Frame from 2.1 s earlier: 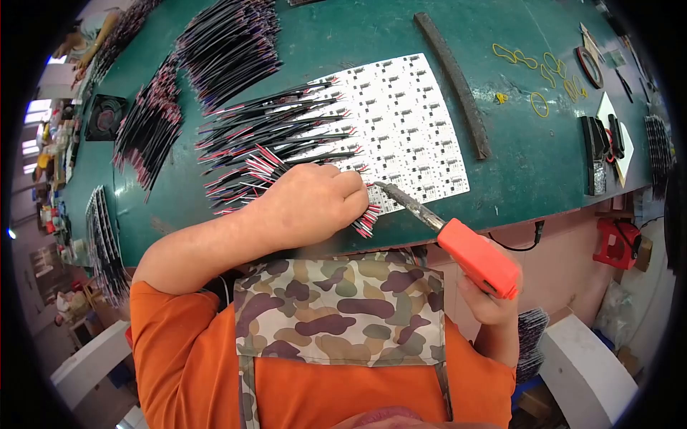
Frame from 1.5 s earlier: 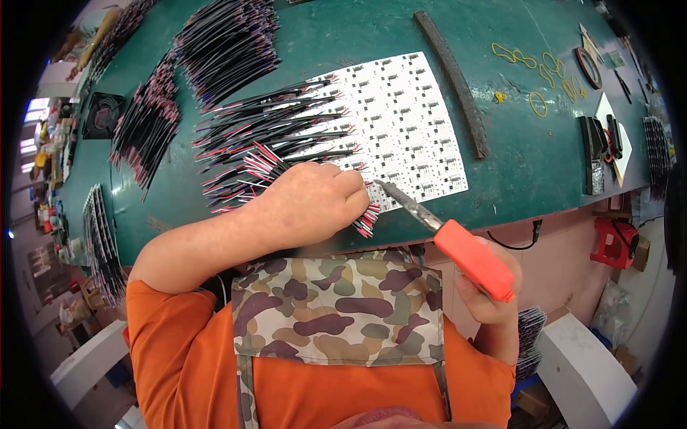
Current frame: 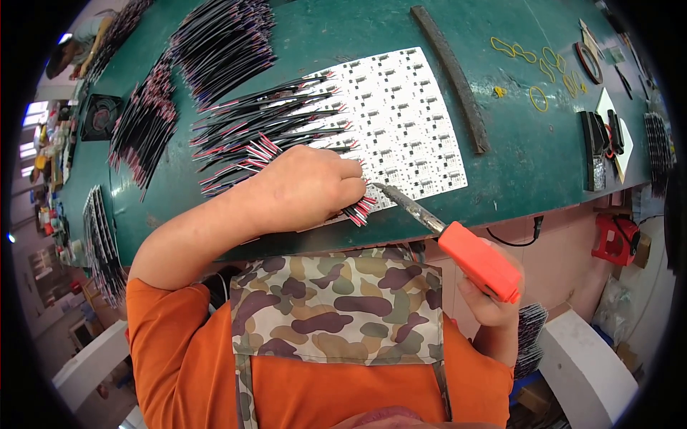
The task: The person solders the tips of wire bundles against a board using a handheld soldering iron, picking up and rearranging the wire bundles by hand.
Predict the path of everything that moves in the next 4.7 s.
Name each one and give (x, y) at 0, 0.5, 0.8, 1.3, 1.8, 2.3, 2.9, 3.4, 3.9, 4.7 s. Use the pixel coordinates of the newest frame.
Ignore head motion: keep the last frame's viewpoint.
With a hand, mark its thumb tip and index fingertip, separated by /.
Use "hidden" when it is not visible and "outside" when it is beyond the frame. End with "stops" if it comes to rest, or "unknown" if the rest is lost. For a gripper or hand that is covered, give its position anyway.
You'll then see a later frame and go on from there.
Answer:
orange soldering gun: (469, 254) (463, 257) (460, 260) (474, 258) (462, 257) (476, 256) (475, 249) (483, 260) (468, 263) (472, 268)
black wire bundle with red and white tips: (310, 181) (310, 180) (310, 181) (312, 184) (313, 189) (310, 184) (268, 133) (312, 201) (317, 204) (317, 203)
left hand: (344, 199)/(341, 192) (338, 200)/(355, 188) (337, 202)/(357, 190) (345, 200)/(343, 194) (347, 204)/(344, 198) (343, 198)/(341, 190) (328, 153)/(316, 126) (343, 214)/(360, 201) (351, 218)/(364, 205) (350, 219)/(349, 211)

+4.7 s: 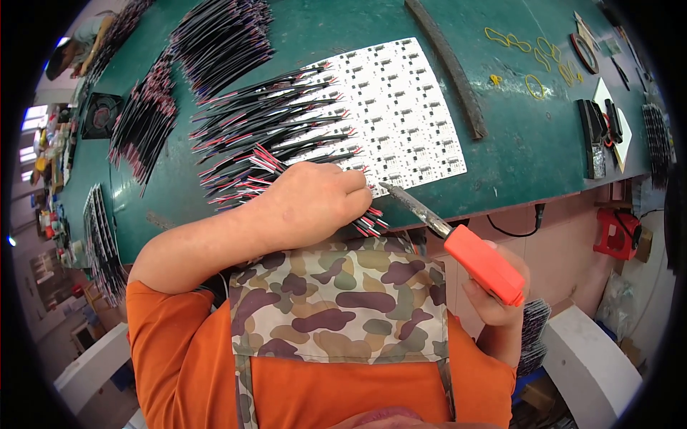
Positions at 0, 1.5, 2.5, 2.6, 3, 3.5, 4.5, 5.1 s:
orange soldering gun: (474, 256) (467, 259) (506, 253) (516, 234) (525, 159) (514, 113) (512, 70) (506, 70)
black wire bundle with red and white tips: (317, 192) (314, 188) (320, 190) (317, 184) (102, 163) (137, 131) hidden hidden
left hand: (350, 208)/(349, 200) (349, 205)/(350, 198) (348, 209)/(359, 197) (343, 196)/(351, 184) (71, 146)/(78, 135) (171, 126)/(134, 109) (214, 27)/outside (221, 23)/(213, 10)
right hand: (467, 280)/(481, 246) (463, 282)/(474, 248) (481, 281)/(492, 259) (487, 270)/(497, 245) (502, 201)/(514, 154) (487, 152)/(495, 107) (502, 103)/(500, 69) (492, 103)/(492, 69)

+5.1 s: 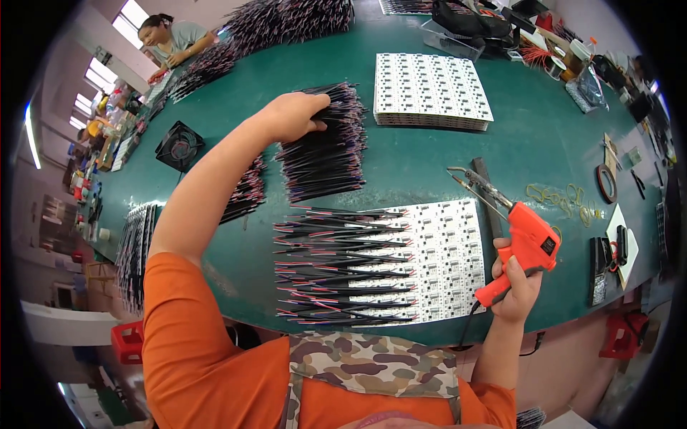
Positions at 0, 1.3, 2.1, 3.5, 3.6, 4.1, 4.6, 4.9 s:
orange soldering gun: (528, 233) (530, 229) (522, 229) (480, 254) (479, 255) (475, 257) stops
black wire bundle with blue and red tips: (320, 110) (253, 193) (268, 171) (377, 205) stops
left hand: (323, 127)/(318, 110) (262, 176)/(259, 164) (285, 171)/(285, 165) (383, 224)/(403, 213) (383, 223)/(401, 213) (386, 218)/(395, 214) (385, 223)/(402, 215) (392, 219)/(394, 214)
right hand: (512, 259)/(520, 229) (515, 251)/(524, 227) (509, 254)/(511, 226) (473, 285)/(477, 260) (473, 286)/(477, 261) (470, 289)/(478, 257) (474, 290)/(478, 264) (467, 293)/(475, 261)

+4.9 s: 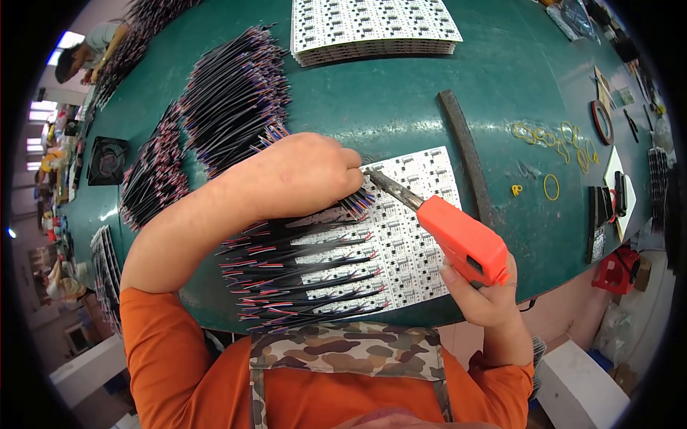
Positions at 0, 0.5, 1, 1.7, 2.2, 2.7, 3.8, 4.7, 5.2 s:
orange soldering gun: (453, 232) (469, 230) (478, 240) (459, 246) (469, 247) (459, 253) (476, 264) (462, 268) (458, 271)
black wire bundle with blue and red tips: (316, 171) (314, 171) (306, 188) (312, 186) (310, 184) (315, 186) (314, 207) stops
left hand: (338, 187)/(339, 180) (331, 188)/(338, 181) (329, 204)/(355, 189) (333, 204)/(353, 190) (329, 202)/(353, 189) (342, 206)/(347, 197) (342, 219)/(360, 207) stops
right hand: (446, 274)/(453, 232) (455, 274)/(468, 236) (467, 280)/(473, 244) (451, 286)/(461, 244) (457, 291)/(469, 250) (451, 292)/(464, 246) (463, 300)/(475, 263) (452, 302)/(469, 264) (450, 303)/(464, 267)

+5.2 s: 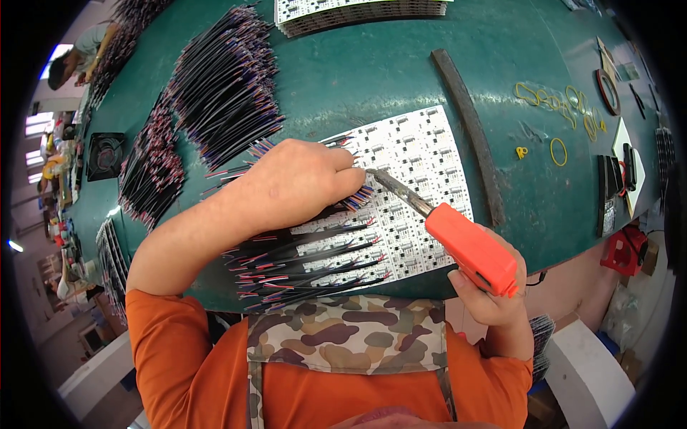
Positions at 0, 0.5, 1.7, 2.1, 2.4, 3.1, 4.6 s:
orange soldering gun: (462, 239) (478, 238) (487, 238) (487, 244) (481, 252) (466, 256) (467, 261)
black wire bundle with blue and red tips: (309, 174) (309, 175) (305, 174) (290, 162) (308, 193) (314, 195) (316, 198)
left hand: (339, 186)/(357, 173) (333, 191)/(358, 173) (331, 186)/(357, 170) (339, 176)/(336, 154) (337, 207)/(358, 193) (346, 208)/(362, 192) (345, 214)/(349, 204)
right hand: (455, 274)/(467, 234) (460, 281)/(478, 235) (464, 282)/(482, 241) (466, 284)/(485, 245) (465, 290)/(483, 250) (455, 291)/(471, 255) (458, 298)/(470, 261)

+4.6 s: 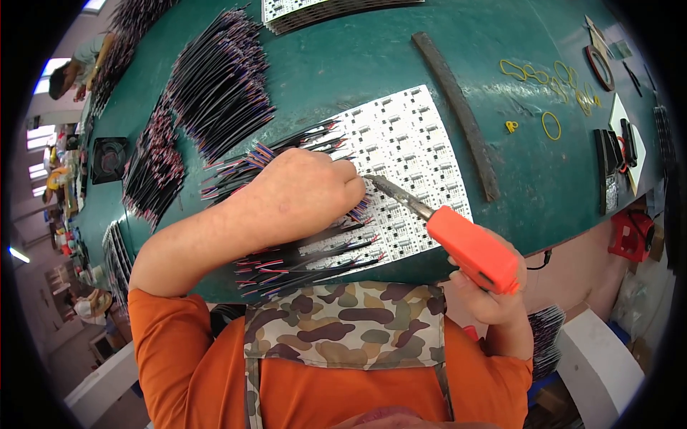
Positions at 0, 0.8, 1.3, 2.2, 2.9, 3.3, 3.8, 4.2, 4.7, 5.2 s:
orange soldering gun: (464, 240) (476, 250) (466, 252) (472, 253) (486, 257) (486, 259) (475, 267) (468, 268) (463, 268) (458, 268)
black wire bundle with blue and red tips: (308, 183) (304, 195) (311, 195) (313, 190) (315, 191) (305, 185) (317, 210) (319, 211) (318, 207) (319, 205)
left hand: (337, 198)/(341, 187) (335, 210)/(351, 197) (343, 208)/(343, 201) (338, 207)/(356, 195) (346, 210)/(349, 201) (349, 197)/(359, 175) (350, 223)/(354, 214) (351, 224)/(356, 214) (349, 221)/(363, 205) (352, 220)/(350, 212)
right hand: (457, 280)/(467, 239) (463, 285)/(478, 244) (458, 283)/(470, 248) (461, 287)/(474, 245) (465, 290)/(477, 253) (466, 290)/(486, 248) (464, 298)/(480, 259) (457, 297)/(471, 264) (457, 293)/(472, 261) (456, 291)/(470, 256)

